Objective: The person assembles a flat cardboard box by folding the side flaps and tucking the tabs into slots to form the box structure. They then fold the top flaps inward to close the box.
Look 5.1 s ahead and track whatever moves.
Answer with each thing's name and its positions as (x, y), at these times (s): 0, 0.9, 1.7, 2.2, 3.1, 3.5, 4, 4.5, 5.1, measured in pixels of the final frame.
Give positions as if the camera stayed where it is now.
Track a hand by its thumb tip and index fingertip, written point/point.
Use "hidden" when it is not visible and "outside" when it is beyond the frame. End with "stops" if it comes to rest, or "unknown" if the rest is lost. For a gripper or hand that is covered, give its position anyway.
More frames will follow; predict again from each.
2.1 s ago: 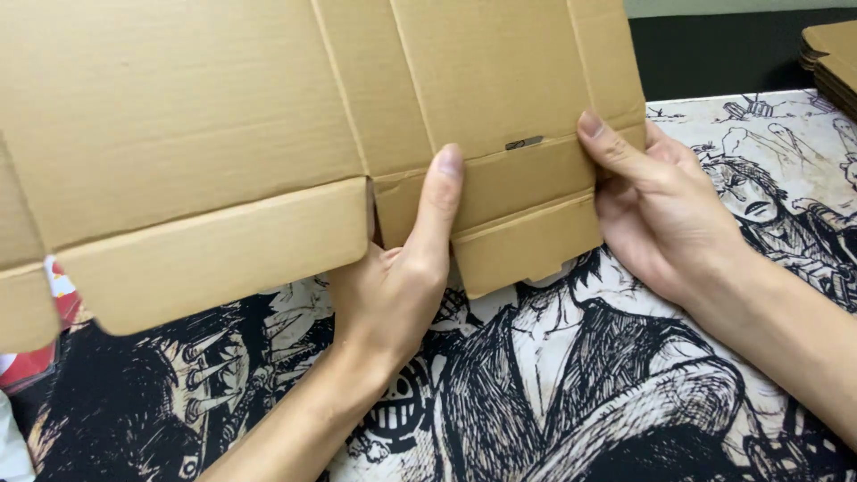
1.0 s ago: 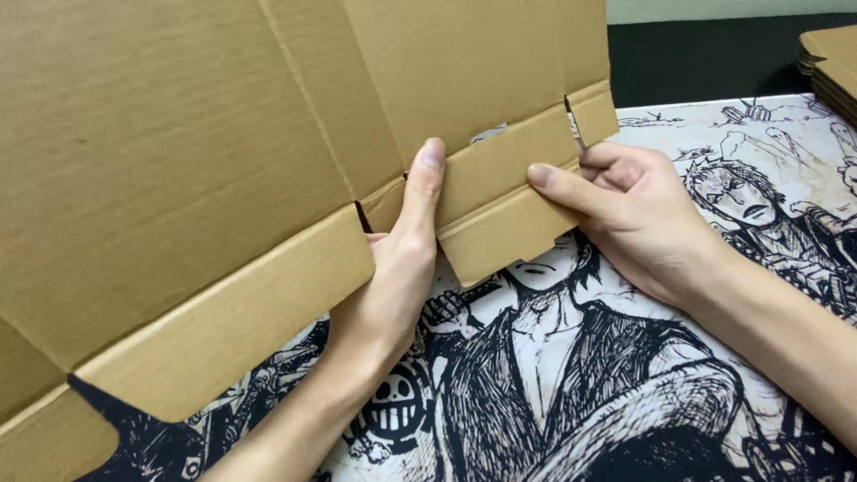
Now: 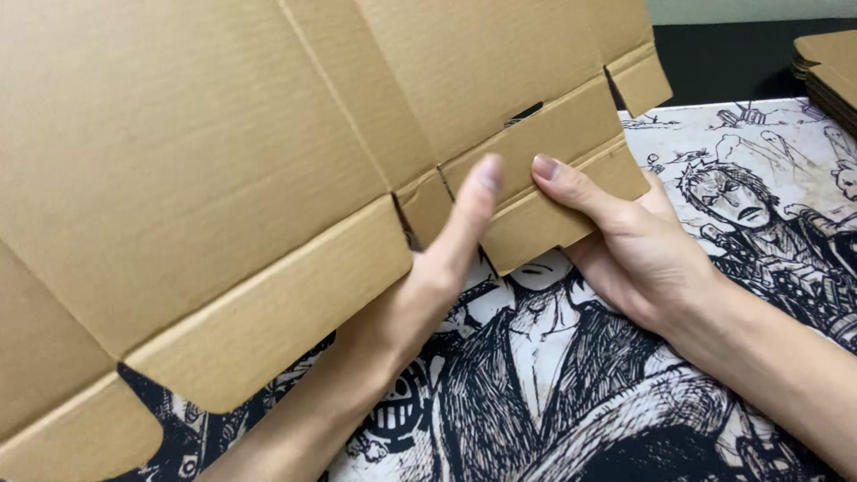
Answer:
flat brown cardboard box blank: (315, 134) (455, 85) (482, 84) (481, 82) (506, 73) (503, 71) (521, 62) (519, 63) (525, 66)
left hand: (457, 199)/(437, 115) (434, 170)/(446, 201) (445, 173)/(458, 188) (434, 161)/(448, 182) (463, 171)/(465, 175) (497, 198)/(490, 192) (516, 206)/(509, 203) (505, 197)/(496, 200) (540, 227)/(546, 230)
right hand: (545, 171)/(547, 143) (630, 96)/(649, 76) (657, 88)/(681, 85) (635, 97)/(651, 80) (670, 85)/(701, 79) (685, 51)/(687, 81) (637, 57)/(647, 46) (665, 40)/(665, 36) (693, 11)/outside

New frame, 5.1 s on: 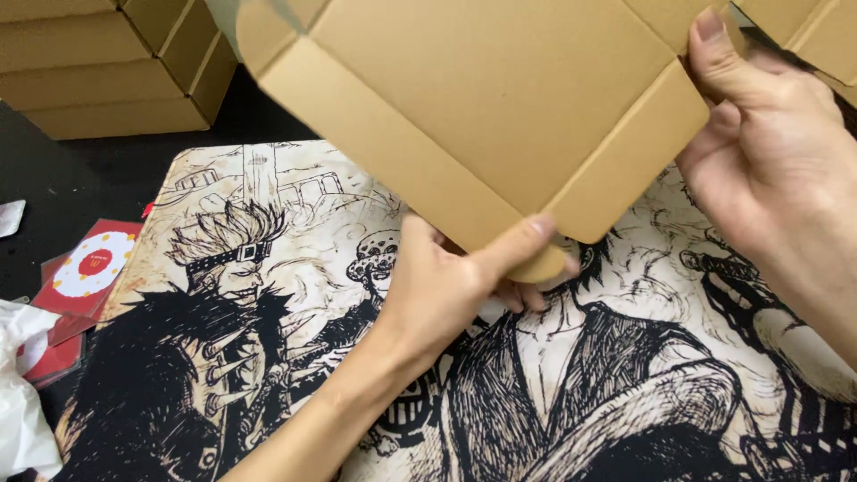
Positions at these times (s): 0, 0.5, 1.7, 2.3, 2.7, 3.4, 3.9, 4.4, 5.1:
flat brown cardboard box blank: (536, 74) (505, 75) (468, 83) (534, 90) (492, 76) (458, 72) (428, 75) stops
left hand: (550, 228)/(556, 231) (557, 227)/(562, 252) (519, 184)/(503, 180) (541, 214)/(499, 186) (507, 194)/(483, 188) (528, 208)/(503, 173) (532, 210)/(504, 178) stops
right hand: (698, 21)/(695, 4) (647, 58)/(626, 54) (603, 119)/(590, 83) (723, 15)/outside (693, 27)/(671, 30) (679, 41)/(659, 50) (697, 38)/(666, 46) (699, 38)/(672, 45) (676, 56)/(671, 56)

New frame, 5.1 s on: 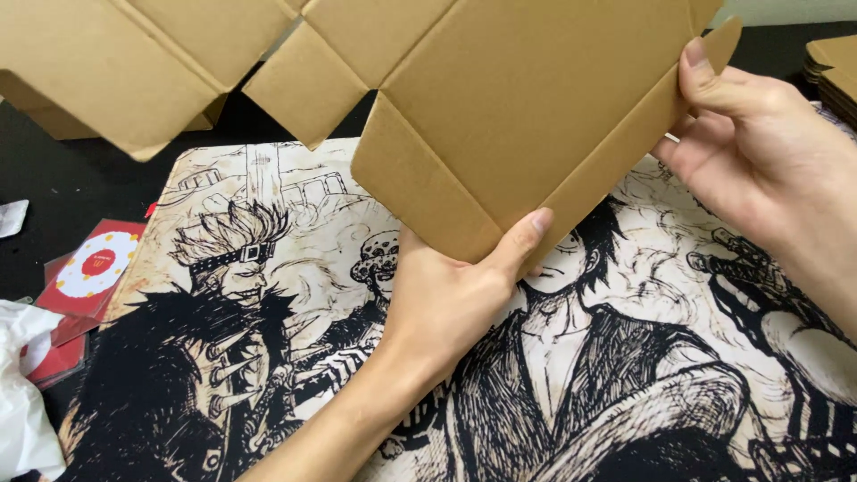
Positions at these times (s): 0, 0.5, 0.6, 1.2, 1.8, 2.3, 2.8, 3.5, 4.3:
flat brown cardboard box blank: (428, 74) (432, 76) (432, 77) (421, 82) (426, 79) (398, 84) (374, 87) (365, 127) (365, 145)
left hand: (541, 213)/(511, 172) (549, 217)/(526, 177) (551, 220)/(526, 178) (546, 213)/(520, 173) (548, 215)/(523, 186) (566, 246)/(561, 222) (552, 208)/(505, 198) (487, 194)/(487, 165) (476, 172)/(481, 158)
right hand: (684, 55)/(678, 55) (681, 79)/(722, 84) (679, 82)/(727, 92) (674, 56)/(645, 41) (675, 61)/(651, 46) (625, 120)/(602, 106) (595, 159)/(571, 120) (617, 132)/(608, 94) (615, 133)/(611, 88)

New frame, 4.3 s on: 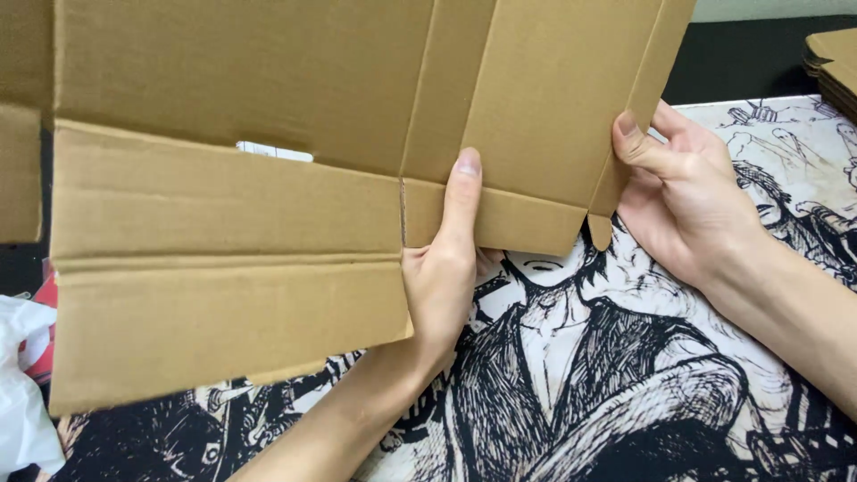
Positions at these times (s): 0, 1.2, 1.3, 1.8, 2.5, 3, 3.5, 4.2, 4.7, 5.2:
flat brown cardboard box blank: (362, 141) (351, 147) (349, 147) (331, 153) (342, 153) (352, 151) (305, 146) (330, 126) (499, 59) (548, 62)
left hand: (473, 167)/(479, 154) (490, 161)/(488, 175) (486, 159)/(503, 246) (459, 168)/(474, 157) (477, 158)/(495, 256) (489, 161)/(496, 265) (429, 159)/(467, 201) (442, 170)/(479, 209) (605, 254)/(544, 187) (456, 165)/(463, 155)
right hand: (613, 127)/(609, 83) (608, 136)/(591, 101) (607, 135)/(590, 104) (591, 138)/(575, 104) (601, 142)/(583, 112) (602, 138)/(592, 101) (601, 121)/(582, 135) (581, 147)/(576, 127) (682, 87)/(704, 78) (732, 80)/(738, 76)

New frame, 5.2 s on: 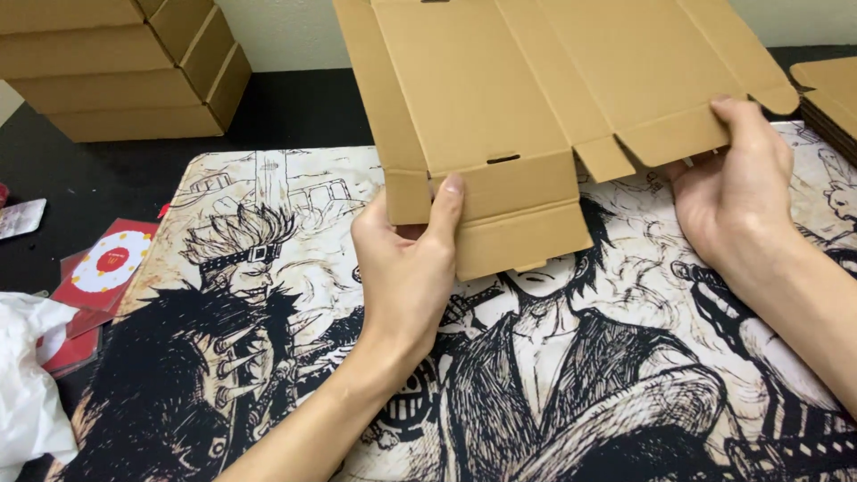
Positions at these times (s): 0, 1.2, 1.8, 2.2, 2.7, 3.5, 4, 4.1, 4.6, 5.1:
flat brown cardboard box blank: (542, 87) (553, 109) (557, 110) (552, 110) (553, 113) (559, 115) (549, 117) (549, 115) (550, 114) (462, 94)
left hand: (455, 180)/(462, 171) (470, 192)/(461, 177) (472, 193)/(462, 177) (470, 192)/(460, 176) (471, 193)/(463, 178) (482, 195)/(471, 181) (514, 214)/(489, 186) (511, 214)/(487, 185) (513, 214)/(487, 184) (494, 189)/(458, 169)
right hand: (713, 106)/(720, 103) (678, 93)/(681, 88) (660, 104)/(681, 105) (658, 105)/(679, 107) (638, 123)/(669, 125) (622, 139)/(633, 138) (593, 161)/(595, 145) (589, 167)/(592, 150) (583, 178)/(596, 149) (575, 177)/(566, 174)

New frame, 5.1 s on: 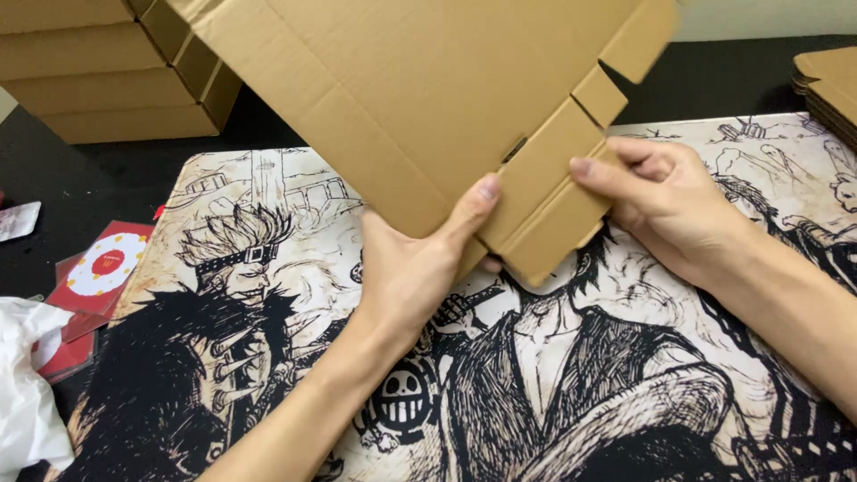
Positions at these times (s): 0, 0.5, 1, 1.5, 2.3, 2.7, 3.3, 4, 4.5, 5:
flat brown cardboard box blank: (462, 87) (406, 92) (408, 94) (409, 96) (386, 94) (377, 100) (380, 118) (384, 125) (399, 106) (472, 81)
left hand: (496, 184)/(459, 164) (529, 215)/(530, 217) (533, 218)/(538, 256) (535, 227)/(543, 243) (518, 216)/(517, 208) (521, 205)/(530, 210) (509, 199)/(513, 192) (498, 198)/(516, 260) (484, 198)/(505, 226) (494, 197)/(506, 257)
right hand: (578, 171)/(569, 168) (591, 159)/(577, 125) (595, 158)/(577, 125) (598, 156)/(580, 125) (574, 173)/(570, 131) (584, 163)/(579, 137) (581, 168)/(575, 139) (560, 191)/(570, 125) (585, 182)/(592, 142) (631, 141)/(629, 99)

